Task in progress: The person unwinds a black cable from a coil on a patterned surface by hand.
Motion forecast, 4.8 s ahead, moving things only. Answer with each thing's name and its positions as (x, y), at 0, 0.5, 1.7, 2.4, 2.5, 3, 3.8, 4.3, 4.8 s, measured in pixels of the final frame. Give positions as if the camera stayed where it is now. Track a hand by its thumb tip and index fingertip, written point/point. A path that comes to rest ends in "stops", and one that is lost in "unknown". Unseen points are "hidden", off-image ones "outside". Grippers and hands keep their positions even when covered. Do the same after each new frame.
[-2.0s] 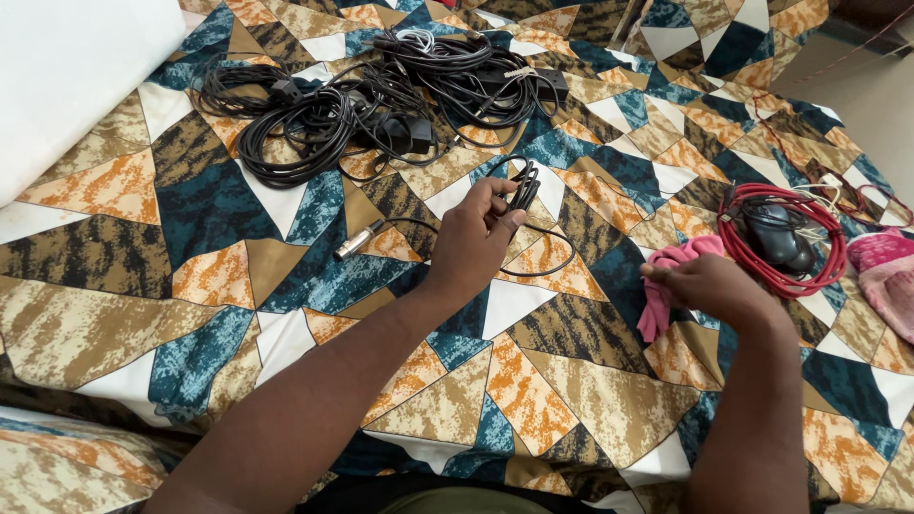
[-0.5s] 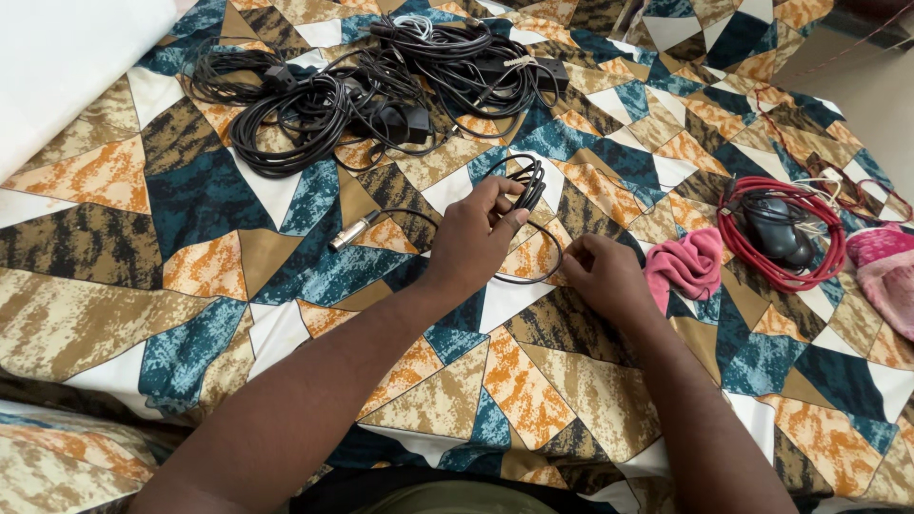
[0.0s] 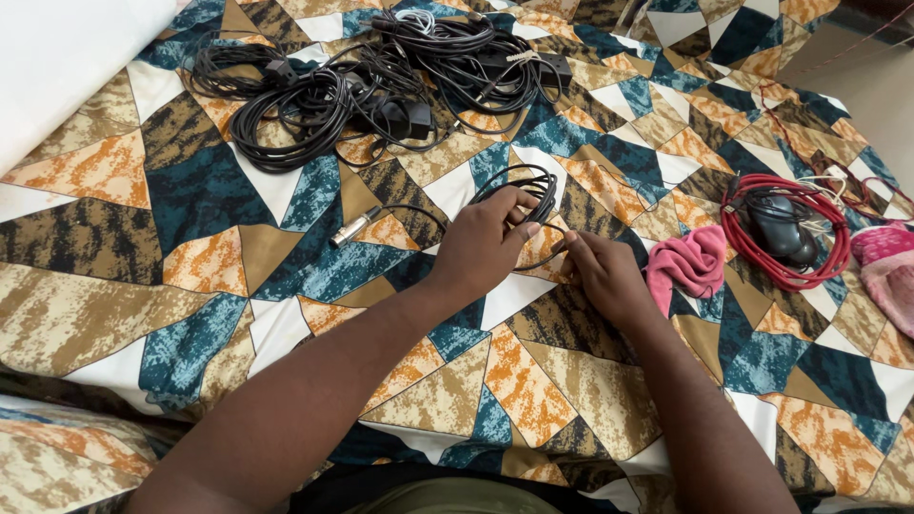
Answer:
black audio cable with silver connector: (540, 206) (541, 210) (545, 223) (546, 224) (547, 223) (545, 221) (547, 228) (548, 234) (544, 235)
left hand: (534, 225)/(530, 207) (534, 228)/(532, 210) (539, 238)/(535, 221) (540, 239)/(536, 223) (540, 238)/(535, 221) (538, 236)/(535, 217) (539, 253)/(536, 225) (539, 261)/(536, 232) (535, 254)/(536, 226)
right hand: (570, 236)/(568, 259) (554, 250)/(558, 258) (543, 267)/(562, 267) (543, 268)/(563, 266) (544, 268)/(563, 264) (542, 273)/(562, 255) (549, 263)/(553, 263) (543, 273)/(565, 274) (540, 286)/(562, 284)

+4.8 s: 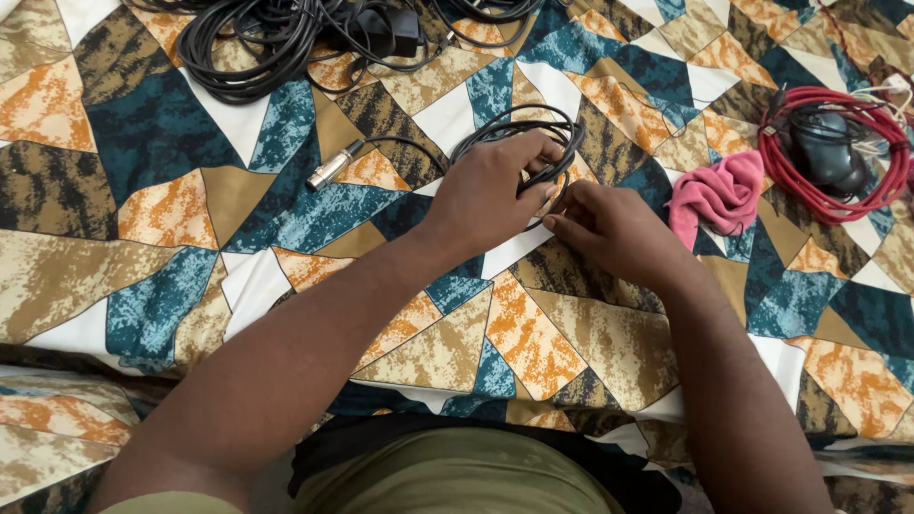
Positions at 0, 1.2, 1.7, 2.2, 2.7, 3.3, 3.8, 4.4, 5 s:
black audio cable with silver connector: (557, 166) (558, 172) (558, 176) (558, 180) (557, 182) (556, 182) (561, 157) (549, 139) (570, 151)
left hand: (546, 188)/(549, 154) (548, 197)/(547, 166) (547, 202)/(547, 174) (546, 203)/(544, 179) (546, 206)/(543, 180) (545, 207)/(541, 180) (551, 183)/(555, 147) (541, 156)/(535, 139) (479, 105)/(502, 106)
right hand: (549, 224)/(574, 222) (545, 231)/(571, 223) (546, 232)/(573, 224) (546, 235)/(574, 222) (546, 235)/(574, 222) (543, 237)/(573, 220) (544, 215)/(569, 211) (617, 158)/(603, 155) (833, 127)/(807, 127)

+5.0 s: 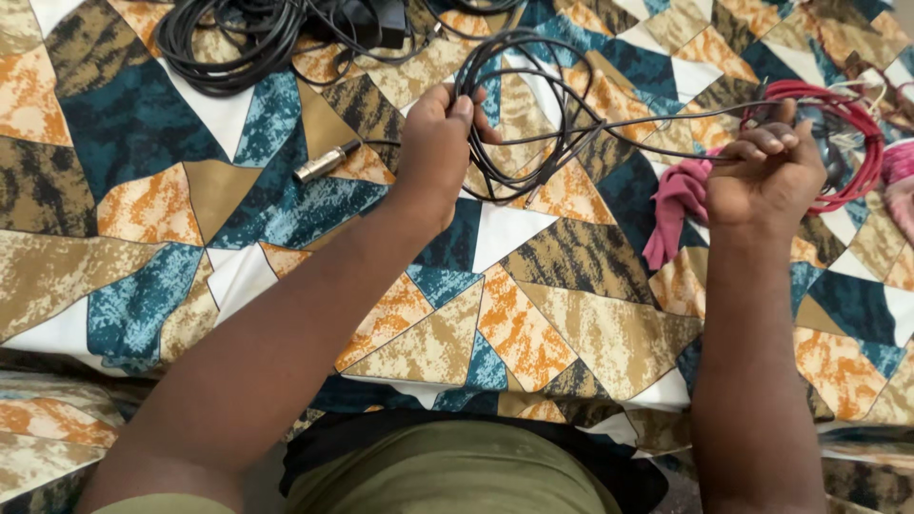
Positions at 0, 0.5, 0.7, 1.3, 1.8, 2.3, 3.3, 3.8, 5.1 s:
black audio cable with silver connector: (557, 140) (483, 81) (467, 66) (537, 122) (537, 155) (621, 134) (572, 145) (591, 164) (588, 138)
left hand: (465, 93)/(488, 93) (383, 53)/(397, 45) (358, 39)/(371, 29) (544, 151)/(539, 134) (512, 108)/(513, 109) (322, 11)/(331, 2) (495, 182)/(490, 167) (526, 219)/(525, 182) (523, 194)/(508, 188)
right hand: (815, 114)/(790, 114) outside/(769, 85) outside/(799, 86) (520, 214)/(532, 158) (571, 157)/(555, 161) (789, 118)/(763, 119) (584, 169)/(578, 168) (676, 118)/(729, 108) (694, 131)/(689, 168)

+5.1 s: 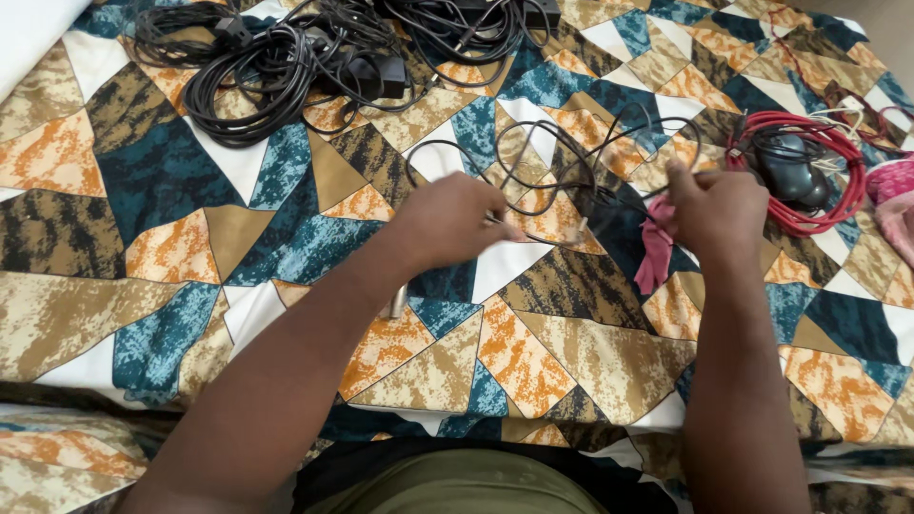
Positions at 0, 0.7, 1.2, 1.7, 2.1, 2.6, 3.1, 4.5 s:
black audio cable with silver connector: (574, 174) (552, 166) (560, 182) (548, 177) (557, 183) (592, 117) (568, 165) (569, 167)
left hand: (515, 229)/(502, 223) (451, 111)/(461, 112) (422, 80)/(450, 98) (475, 124)/(489, 148) (493, 156)/(492, 180) (514, 185)/(504, 201) (519, 220)/(494, 226) (522, 254)/(493, 242)
right hand: (674, 163)/(673, 196) (605, 174)/(615, 179) (611, 182)/(644, 157) (583, 201)/(599, 175) (593, 246)/(599, 206) (644, 158)/(673, 134) (581, 226)/(612, 200) (576, 235)/(601, 190)

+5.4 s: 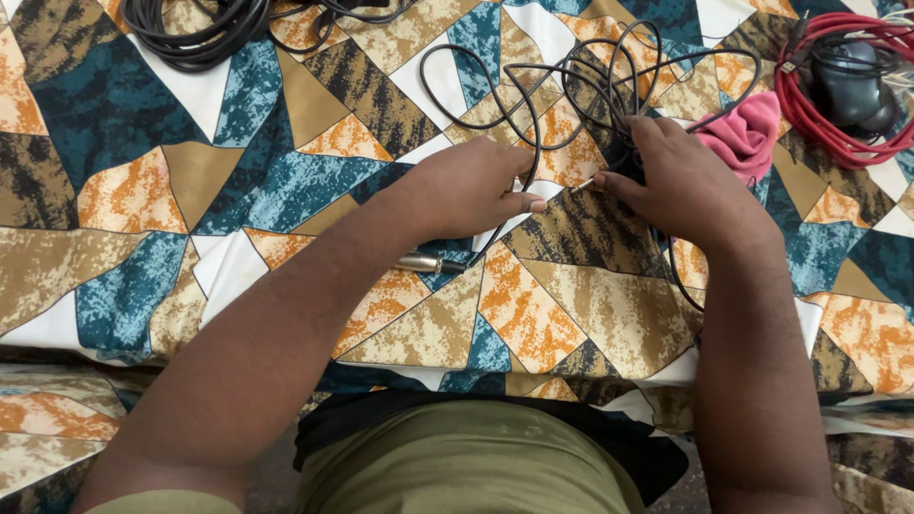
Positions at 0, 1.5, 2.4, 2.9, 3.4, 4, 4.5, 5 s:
black audio cable with silver connector: (597, 89) (583, 101) (581, 103) (539, 139) (559, 146) (586, 123) (581, 122) (574, 137)
left hand: (541, 207)/(508, 189) (536, 217)/(507, 195) (536, 220)/(506, 197) (539, 221)/(508, 192) (524, 205)/(512, 192) (516, 122)/(518, 131) (522, 127)/(509, 143) (535, 173)/(515, 167)
right hand: (599, 182)/(635, 119) (593, 189)/(628, 132) (592, 190)/(627, 131) (593, 192)/(629, 139) (593, 194)/(628, 131) (612, 176)/(647, 133) (640, 140)/(687, 126) (642, 143)/(675, 132)

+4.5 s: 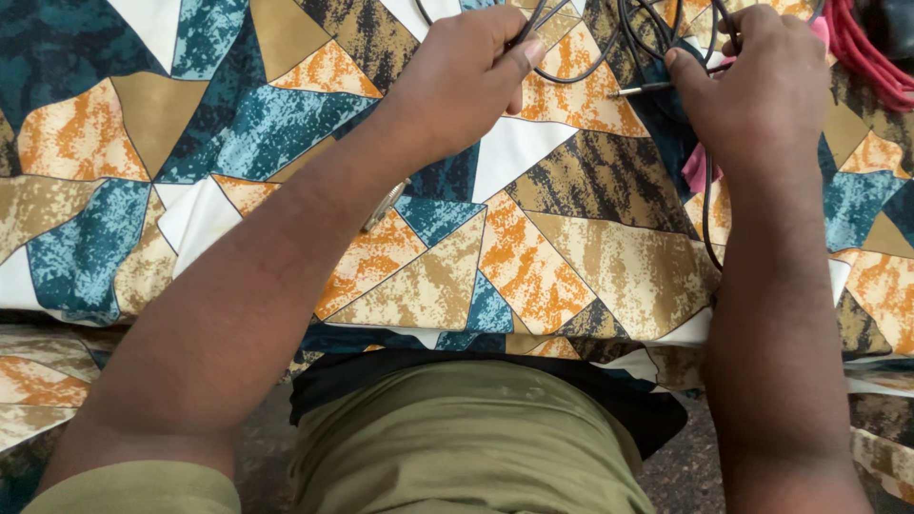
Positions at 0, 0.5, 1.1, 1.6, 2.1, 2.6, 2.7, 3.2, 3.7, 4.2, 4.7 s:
black audio cable with silver connector: (611, 37) (602, 56) (553, 84) (564, 76) (585, 72) (576, 78) (571, 91) (578, 96) (574, 107) stops
left hand: (541, 42)/(523, 62) (552, 102)/(529, 93) (548, 151)/(528, 113) (544, 123)/(522, 116) (557, 111)/(546, 104) (556, 110)/(530, 111) (556, 118)/(532, 108) (556, 135)/(535, 111) (549, 150)/(542, 115) (549, 151)/(542, 120) (550, 159)/(540, 124)

